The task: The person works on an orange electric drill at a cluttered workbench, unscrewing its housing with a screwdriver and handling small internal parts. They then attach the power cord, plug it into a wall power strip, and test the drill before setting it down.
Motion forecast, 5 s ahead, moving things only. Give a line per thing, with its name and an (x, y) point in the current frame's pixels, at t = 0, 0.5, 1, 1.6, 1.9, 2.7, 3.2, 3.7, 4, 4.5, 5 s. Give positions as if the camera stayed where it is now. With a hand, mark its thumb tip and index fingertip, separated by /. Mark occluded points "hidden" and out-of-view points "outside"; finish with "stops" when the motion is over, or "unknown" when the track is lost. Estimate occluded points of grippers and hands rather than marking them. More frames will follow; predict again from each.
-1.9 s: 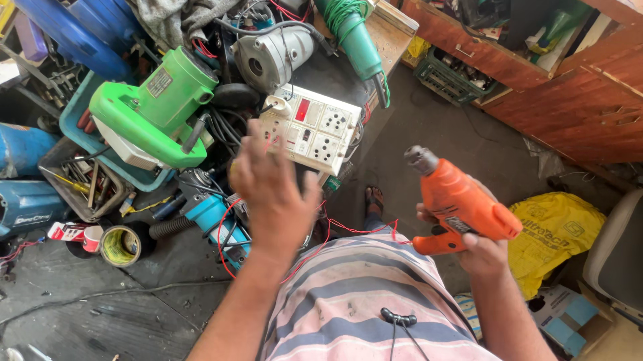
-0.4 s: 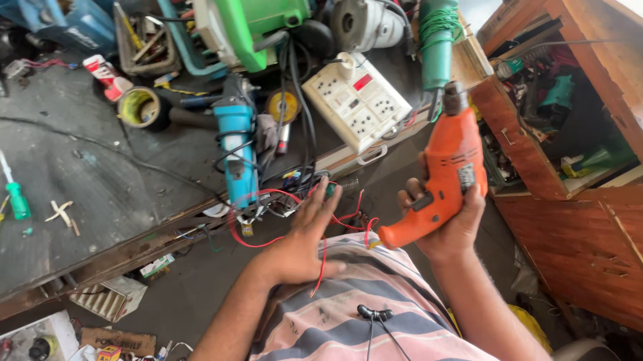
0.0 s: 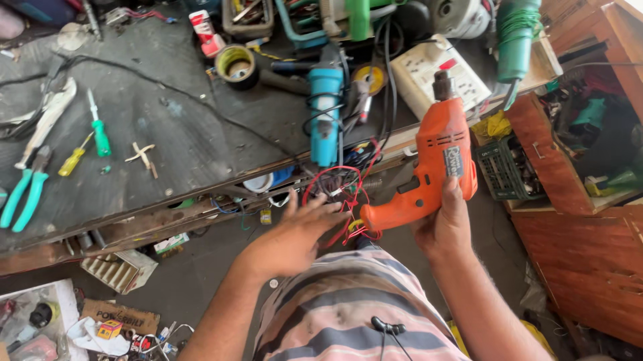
orange electric drill: (440, 160) (471, 258) (409, 312) outside outside (334, 265) (346, 266) (337, 215) (311, 192) (227, 177) (211, 190)
red power cord: (332, 201) (224, 279) (326, 295) outside (439, 359) (321, 278) (339, 274) (335, 225) (311, 202) (220, 175) (207, 190)
blue angle grinder: (325, 112) (325, 112) (325, 112) (325, 112) (325, 112) (325, 112) (325, 112) (325, 112) (325, 112) (333, 101) (321, 103)
left hand: (332, 255)/(356, 215) (186, 296)/(178, 284) (355, 279)/(362, 277) outside/(384, 355) outside (304, 311)/(318, 297) (301, 301)/(313, 301) (303, 244)/(306, 240) (298, 229)/(316, 181) (240, 209)/(251, 180) (224, 224)/(239, 193)
right hand: (455, 182)/(434, 158) (475, 284)/(464, 233) (392, 334)/(409, 285) outside outside/(450, 337) (317, 283)/(344, 256) (348, 279)/(349, 243) (329, 241)/(346, 189) (306, 216)/(316, 168) (304, 116)/(357, 79) (305, 106)/(362, 65)

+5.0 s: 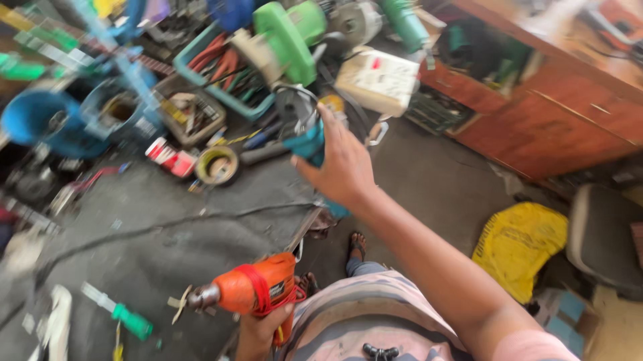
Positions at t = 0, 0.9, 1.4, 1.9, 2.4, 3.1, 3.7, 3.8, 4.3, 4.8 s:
orange electric drill: (256, 288) (461, 213) (540, 182) (558, 115) (532, 41) (532, 23) (536, 19) stops
red power cord: (259, 289) (469, 219) (552, 179) (572, 106) (548, 27) (549, 14) (548, 5) stops
blue angle grinder: (313, 150) (541, 277) (594, 247) (590, 167) (538, 74) (527, 58) (542, 85) stops
left hand: (290, 306)/(280, 272) (482, 235)/(488, 213) (575, 194)/(568, 174) (598, 107)/(588, 106) (571, 19)/(554, 32) outside outside outside unknown
right hand: (297, 161)/(324, 103) (621, 277)/(583, 256) outside outside/(632, 127) (580, 34)/(592, 20) (578, 30)/(584, 3) outside outside (540, 8)/(537, 6) (557, 40)/(556, 39)

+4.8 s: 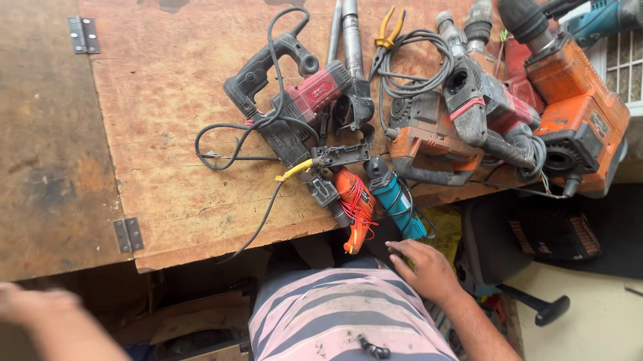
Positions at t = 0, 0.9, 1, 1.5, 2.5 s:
left hand: outside (351, 340)/(338, 335) (359, 359)/(344, 355) outside outside
right hand: (395, 260)/(392, 246) (387, 243)/(373, 233) (386, 259)/(374, 253) outside outside

